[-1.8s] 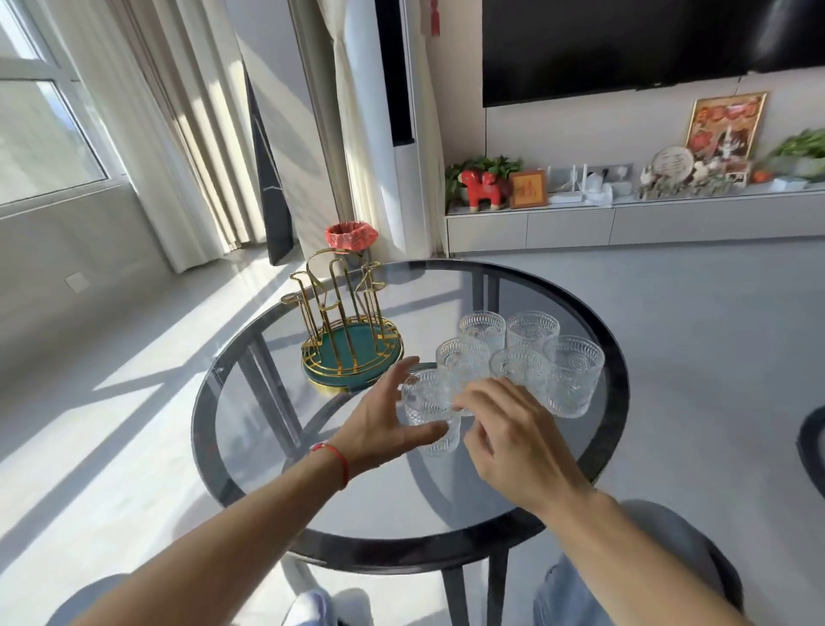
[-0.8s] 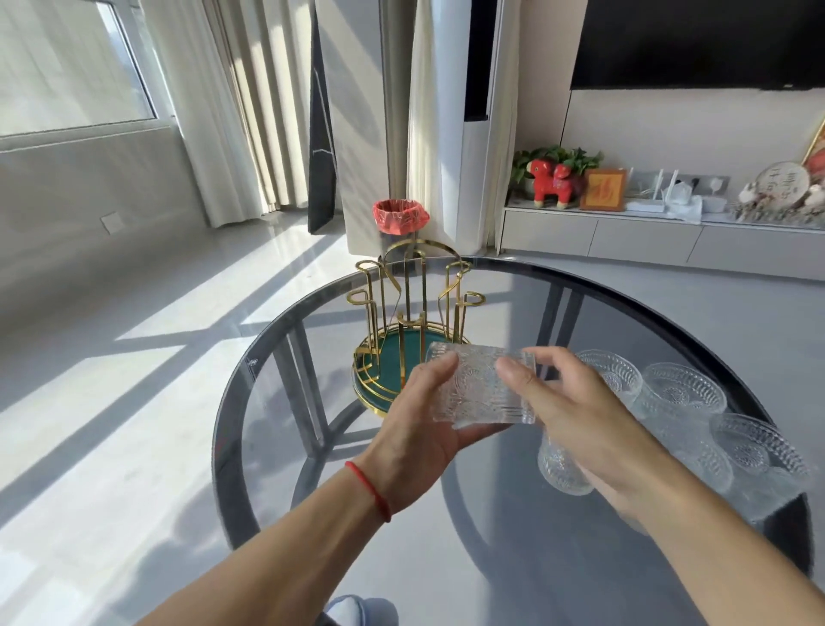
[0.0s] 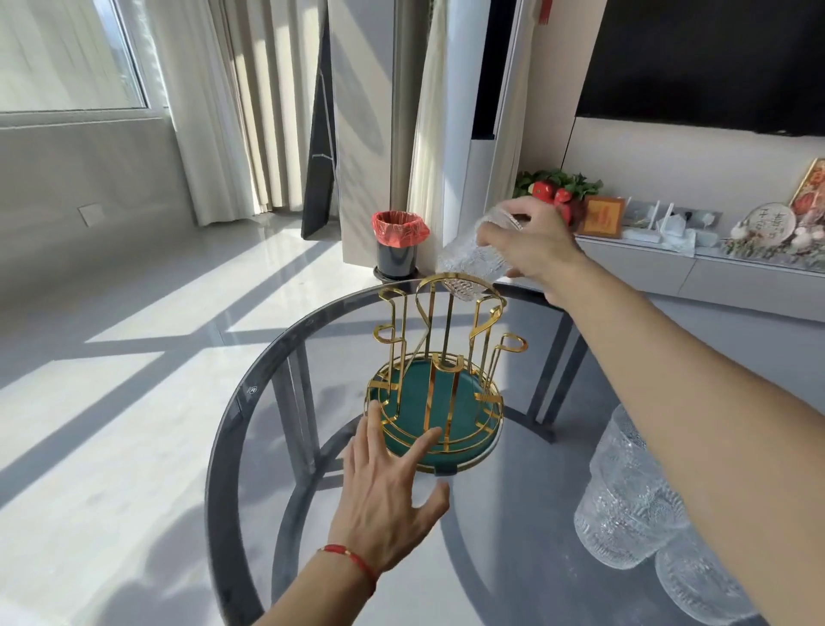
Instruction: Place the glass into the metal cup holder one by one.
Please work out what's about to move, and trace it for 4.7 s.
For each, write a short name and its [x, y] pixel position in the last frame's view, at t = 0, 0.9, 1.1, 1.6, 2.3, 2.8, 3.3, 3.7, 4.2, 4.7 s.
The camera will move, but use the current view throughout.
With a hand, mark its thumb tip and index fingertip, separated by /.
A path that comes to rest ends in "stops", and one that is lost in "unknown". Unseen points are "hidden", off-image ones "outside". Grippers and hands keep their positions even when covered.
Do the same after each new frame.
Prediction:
ribbed clear glass: [477, 256] [443, 312] stops
ribbed clear glass: [624, 516] [624, 516] [624, 516] [624, 516] [548, 484] [532, 447] [588, 319] [525, 293] [504, 313] [493, 330]
left hand: [445, 480]/[439, 425] [442, 474]/[445, 423] [423, 452]/[429, 431] [632, 558]/[599, 448] [566, 477]/[506, 433] [509, 448]/[501, 403] [469, 493]/[476, 438] [472, 512]/[475, 439] [472, 508]/[464, 436] [476, 507]/[462, 436]
right hand: [475, 233]/[495, 205] [450, 264]/[444, 267] [533, 264]/[509, 267] [690, 471]/[645, 462] [616, 477]/[593, 455] [566, 449]/[550, 437] [600, 295]/[621, 277] [514, 277]/[557, 247] [501, 313]/[514, 267] [491, 341]/[483, 291]

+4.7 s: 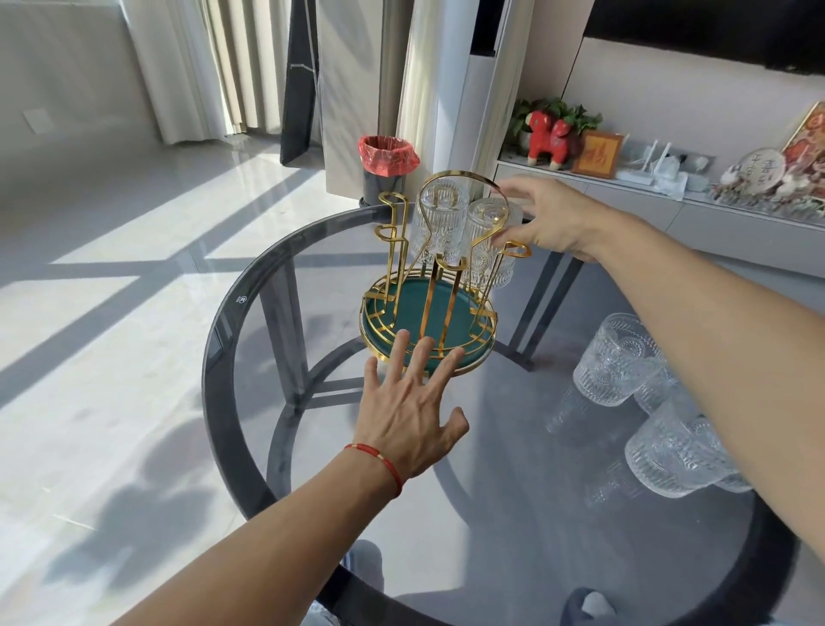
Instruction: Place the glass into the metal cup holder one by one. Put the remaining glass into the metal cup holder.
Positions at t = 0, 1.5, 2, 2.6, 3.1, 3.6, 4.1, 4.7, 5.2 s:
ribbed clear glass: [679, 448] [630, 435] [531, 377] [560, 239] [393, 156] [392, 226] stops
ribbed clear glass: [736, 478] [736, 478] [736, 478] [736, 478] [736, 478] [736, 478] [736, 478] [736, 478] [779, 449]
left hand: [467, 405]/[456, 343] [698, 425]/[625, 375] [523, 363]/[515, 353] [419, 364]/[418, 344] [415, 360]/[413, 337] [414, 361]/[412, 336] [418, 373]/[412, 343] [602, 449]/[576, 406] [619, 470]/[612, 430]
right hand: [489, 251]/[484, 201] [730, 420]/[712, 424] [580, 370]/[558, 357] [605, 217]/[606, 166] [380, 107]/[400, 70] [371, 217]/[380, 172] [435, 212]/[418, 184] [691, 395]/[695, 349] [750, 447]/[787, 397]

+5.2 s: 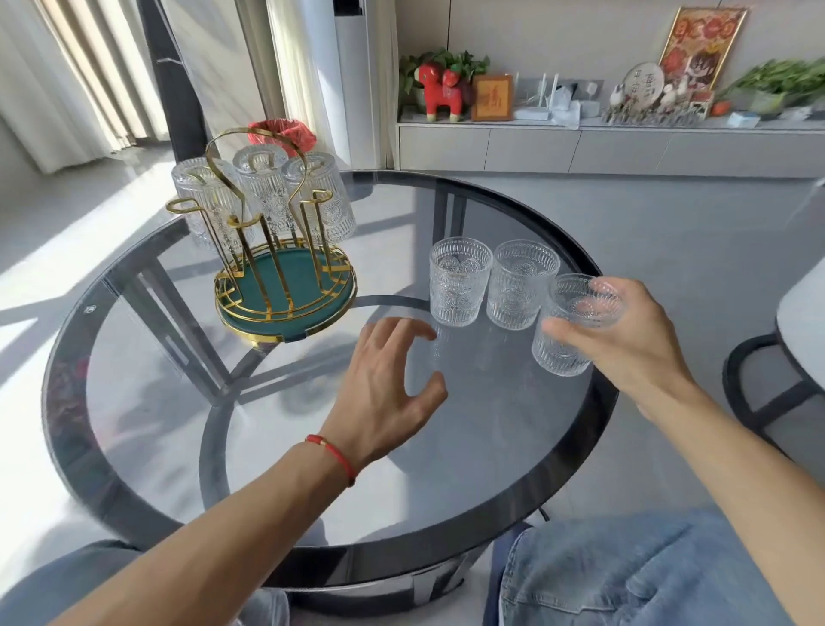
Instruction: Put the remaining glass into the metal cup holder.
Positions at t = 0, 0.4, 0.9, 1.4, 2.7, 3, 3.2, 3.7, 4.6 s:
ribbed clear glass: [576, 324] [453, 358] [327, 285] [255, 199] [200, 247] stops
ribbed clear glass: [521, 284] [521, 284] [521, 284] [521, 284] [521, 284] [521, 284] [521, 284] [520, 284] [372, 302]
left hand: [437, 376]/[432, 343] [482, 401]/[438, 307] [346, 289]/[308, 268] [293, 358]/[298, 315] [287, 330]/[288, 318] [328, 335]/[334, 303] [331, 328]/[333, 295] [385, 339]/[392, 306] [373, 300]/[346, 275]
right hand: [544, 327]/[589, 279] [429, 384]/[440, 301] [366, 281]/[353, 288] [244, 178]/[270, 122] [205, 226]/[201, 207] [399, 285]/[383, 268] [483, 287]/[482, 252] [492, 303]/[536, 279] [388, 300]/[379, 290]

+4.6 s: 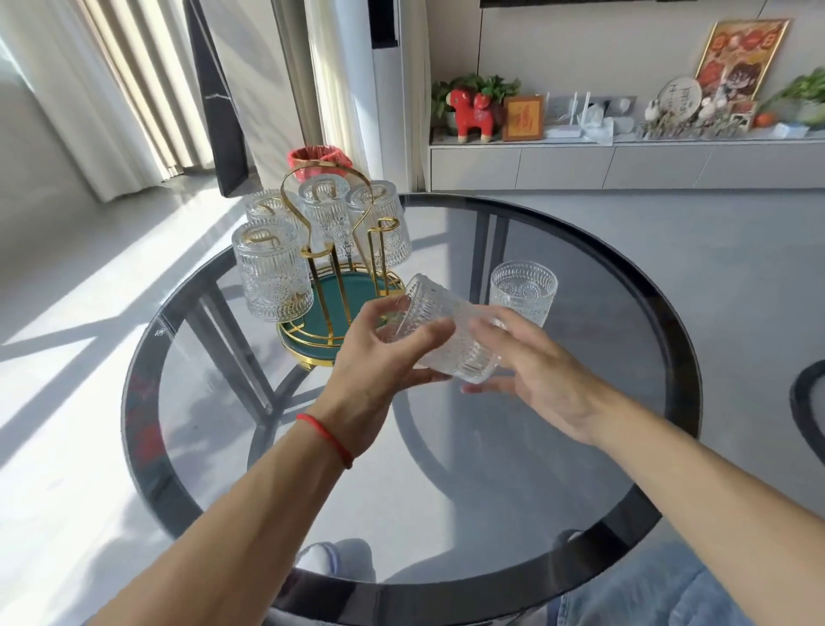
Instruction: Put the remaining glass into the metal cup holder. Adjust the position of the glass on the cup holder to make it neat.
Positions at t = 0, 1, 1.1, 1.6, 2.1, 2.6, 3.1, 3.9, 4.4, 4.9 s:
ribbed clear glass: [447, 329] [375, 211] [368, 227] [373, 258] stops
ribbed clear glass: [522, 296] [522, 296] [522, 296] [522, 296] [522, 296] [483, 310] [388, 327] [318, 248] [328, 279] [330, 284]
left hand: [452, 329]/[415, 301] [403, 372]/[396, 329] [404, 370]/[396, 328] [405, 360]/[391, 327] [421, 371]/[429, 326] [459, 356]/[425, 299] [369, 306]/[372, 290] [341, 365]/[344, 353] [339, 373]/[341, 366] [391, 382]/[376, 328]
right hand: [466, 328]/[448, 317] [362, 205]/[393, 154] [355, 225]/[386, 172] [354, 260]/[383, 204] [510, 324]/[570, 252] [477, 359]/[486, 286] [409, 324]/[412, 286] [290, 244]/[312, 176] [299, 279]/[307, 230] [431, 251]/[418, 224]

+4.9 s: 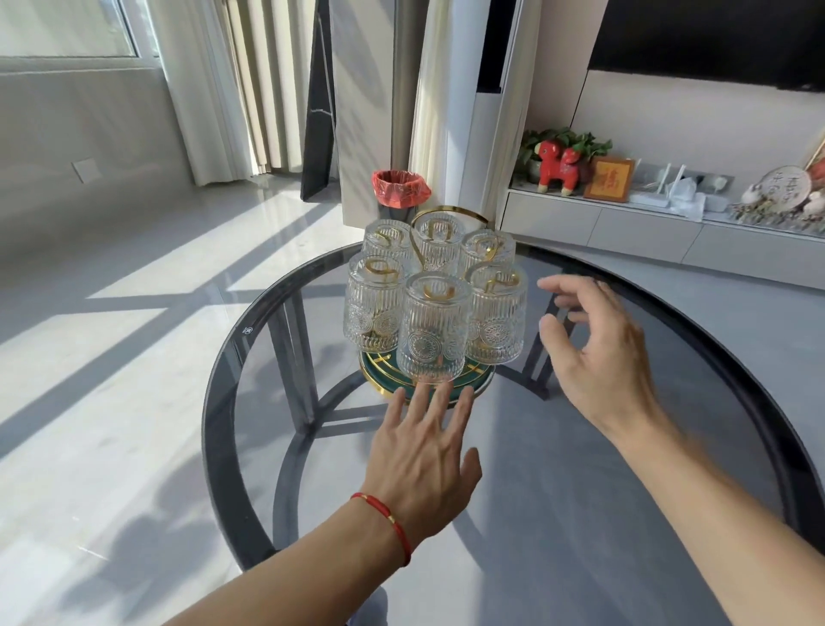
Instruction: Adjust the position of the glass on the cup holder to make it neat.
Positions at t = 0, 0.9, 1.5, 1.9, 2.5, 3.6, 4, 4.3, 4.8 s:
left hand: [474, 443]/[465, 380] [464, 442]/[469, 386] [461, 442]/[466, 386] [459, 444]/[464, 388] [458, 447]/[464, 394] [460, 447]/[461, 400] stops
right hand: [550, 319]/[542, 287] [490, 317]/[520, 273] [492, 318]/[520, 267] [505, 312]/[510, 278] [555, 245]/[521, 242] [536, 219]/[494, 240] [531, 216]/[496, 239] [530, 206]/[494, 229] [445, 159]/[424, 225]

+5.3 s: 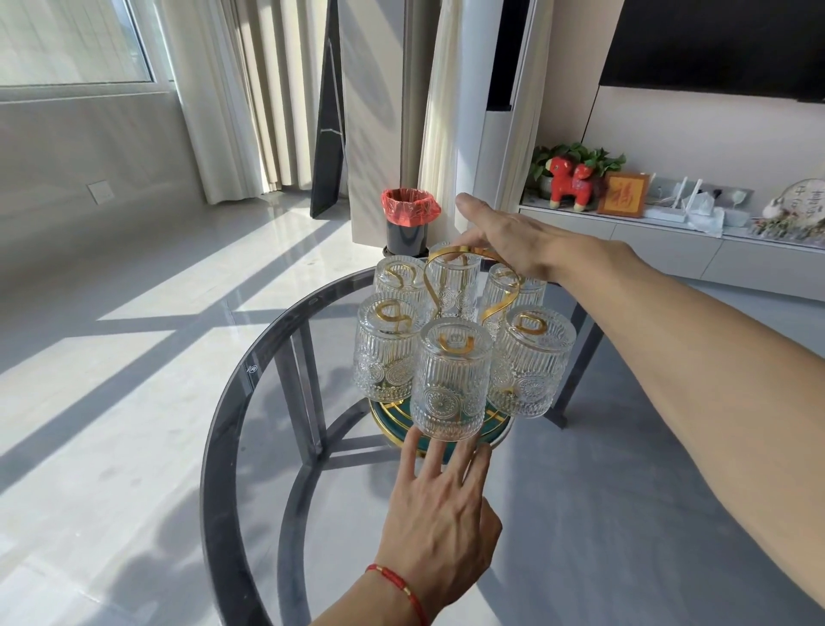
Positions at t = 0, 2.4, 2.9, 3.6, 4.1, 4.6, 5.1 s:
ribbed clear glass: [451, 378] [451, 378] [451, 378] hidden hidden [440, 391] [447, 384]
right hand: [457, 191]/[442, 261] [381, 221]/[383, 262] [381, 214]/[389, 262] [376, 356]/[373, 311] [362, 353]/[368, 309] [424, 350]/[419, 313] [475, 408]/[455, 343]

